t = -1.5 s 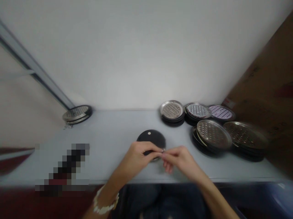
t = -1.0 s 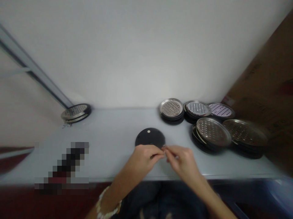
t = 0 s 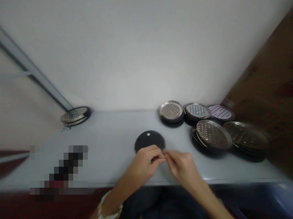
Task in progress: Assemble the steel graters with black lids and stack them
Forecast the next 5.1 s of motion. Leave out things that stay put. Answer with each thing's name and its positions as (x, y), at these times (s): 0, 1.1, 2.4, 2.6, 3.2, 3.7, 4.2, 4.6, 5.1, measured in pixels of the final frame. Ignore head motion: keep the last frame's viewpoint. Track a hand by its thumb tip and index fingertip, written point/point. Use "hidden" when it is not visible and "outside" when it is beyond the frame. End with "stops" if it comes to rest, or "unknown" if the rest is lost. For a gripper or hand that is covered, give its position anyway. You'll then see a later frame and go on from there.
small metal clip with ring: (164, 152) (163, 151) (163, 151) (164, 150) (165, 150) (162, 149) (163, 152) (159, 152) (153, 157)
left hand: (165, 158)/(164, 165) (163, 158)/(166, 166) (162, 156)/(166, 161) (162, 155)/(166, 157) (162, 152)/(167, 152) (158, 145)/(160, 152) (160, 145)/(161, 145) (157, 150)/(160, 151) (149, 158)/(153, 160)
right hand: (166, 155)/(165, 161) (165, 153)/(162, 157) (167, 154)/(167, 163) (167, 154)/(168, 164) (167, 154)/(168, 166) (166, 152)/(170, 167) (167, 149)/(170, 164) (159, 155)/(157, 146) (158, 160)/(151, 161)

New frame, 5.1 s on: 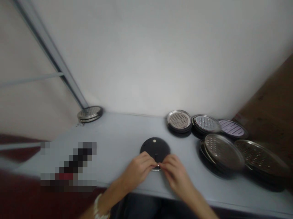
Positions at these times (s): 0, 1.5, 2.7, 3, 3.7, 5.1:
steel grater set with black lid: (155, 152) (154, 149) (154, 151) (155, 151) (155, 153) (121, 124)
left hand: (155, 165)/(158, 168) (157, 160)/(157, 164) (159, 163)/(155, 161) (158, 163)/(154, 160) (158, 164)/(155, 162) (117, 122)/(114, 121)
right hand: (163, 168)/(156, 169) (168, 164)/(161, 165) (166, 166)/(159, 167) (167, 166)/(157, 165) (168, 167)/(157, 165) (172, 164)/(167, 161)

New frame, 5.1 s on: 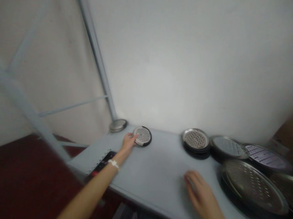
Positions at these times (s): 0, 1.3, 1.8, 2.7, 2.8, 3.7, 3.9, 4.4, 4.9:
steel grater set with black lid: (142, 136) (119, 122) stops
perforated steel grater disc: (196, 139) (196, 139) (196, 139) (193, 137) (190, 139) (177, 160) (172, 159) (153, 156) (152, 155)
pale green round tray: hidden hidden hidden hidden hidden hidden (182, 174) (180, 167) (181, 169)
round black lid: hidden hidden hidden (191, 149) (187, 150) (177, 179) (184, 180) (185, 179) (188, 176)
left hand: (139, 134)/(136, 133) (132, 123)/(131, 123) (188, 137)/(186, 139) (186, 135)/(182, 134) (182, 137)/(179, 136) (169, 157)/(167, 150) (166, 155)/(165, 151) (147, 151)/(148, 149) (166, 170)/(168, 155)
right hand: (188, 183)/(182, 179) (190, 185)/(187, 187) (193, 179)/(190, 183) (194, 177)/(191, 180) (194, 176)/(191, 180) (186, 184)/(186, 175) (191, 180)/(189, 177) (195, 177)/(195, 170) (198, 177)/(195, 174)

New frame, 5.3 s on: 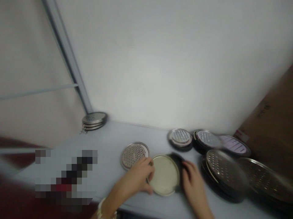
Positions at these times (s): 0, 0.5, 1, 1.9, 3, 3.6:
perforated steel grater disc: (135, 155) (136, 154) (134, 152) (157, 177) (158, 176) (154, 177)
pale green round tray: (163, 175) (157, 178) stops
left hand: (156, 195)/(151, 183) (139, 164)/(141, 150) (135, 155)/(137, 143) (156, 197)/(163, 168) (154, 192)/(159, 167) (117, 151)/(118, 150)
right hand: (185, 170)/(182, 163) (183, 170)/(187, 162) (172, 180)/(170, 167) (180, 173)/(178, 167) stops

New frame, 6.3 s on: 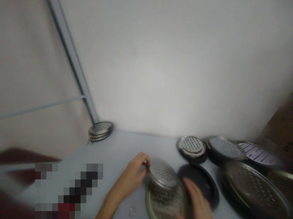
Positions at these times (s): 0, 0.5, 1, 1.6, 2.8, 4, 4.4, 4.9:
perforated steel grater disc: (162, 172) (163, 184) (166, 195) (166, 192) (175, 185) (189, 189) hidden hidden
pale green round tray: (167, 202) (167, 202) outside outside hidden hidden hidden hidden
round black lid: (199, 186) (199, 186) (199, 186) (199, 186) (182, 189) (194, 191) (186, 193) (180, 197)
left hand: (146, 170)/(151, 168) (150, 174)/(155, 170) (159, 177)/(160, 176) (160, 175)/(159, 175) (168, 178)/(165, 173) (178, 194)/(176, 200) (186, 218)/(180, 206) (163, 182)/(164, 177)
right hand: (176, 207)/(182, 181) (179, 204)/(176, 184) outside/(178, 185) outside/(176, 187) (195, 191)/(192, 177) (198, 195)/(208, 174) outside/(200, 174) outside/(187, 177)

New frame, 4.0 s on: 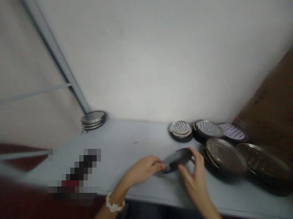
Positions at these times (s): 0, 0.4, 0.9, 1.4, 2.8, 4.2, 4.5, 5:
round black lid: (178, 161) (171, 162) (168, 167) (167, 165) (165, 166) (167, 166) stops
small metal clip: (136, 143) (136, 143) (136, 143) (136, 143) (135, 147) (168, 169) (170, 166) (175, 162)
left hand: (165, 164)/(164, 169) (170, 179)/(167, 172) (154, 158)/(156, 155) (165, 187)/(162, 153) (133, 149)/(134, 147) (137, 176)/(138, 176) (123, 184)/(124, 188) (126, 172)/(131, 172)
right hand: (181, 163)/(190, 148) (169, 186)/(183, 148) (167, 184)/(174, 152) (167, 180)/(171, 153) (164, 183)/(169, 154) (170, 170)/(168, 178) (172, 168)/(170, 175) (174, 162)/(173, 170)

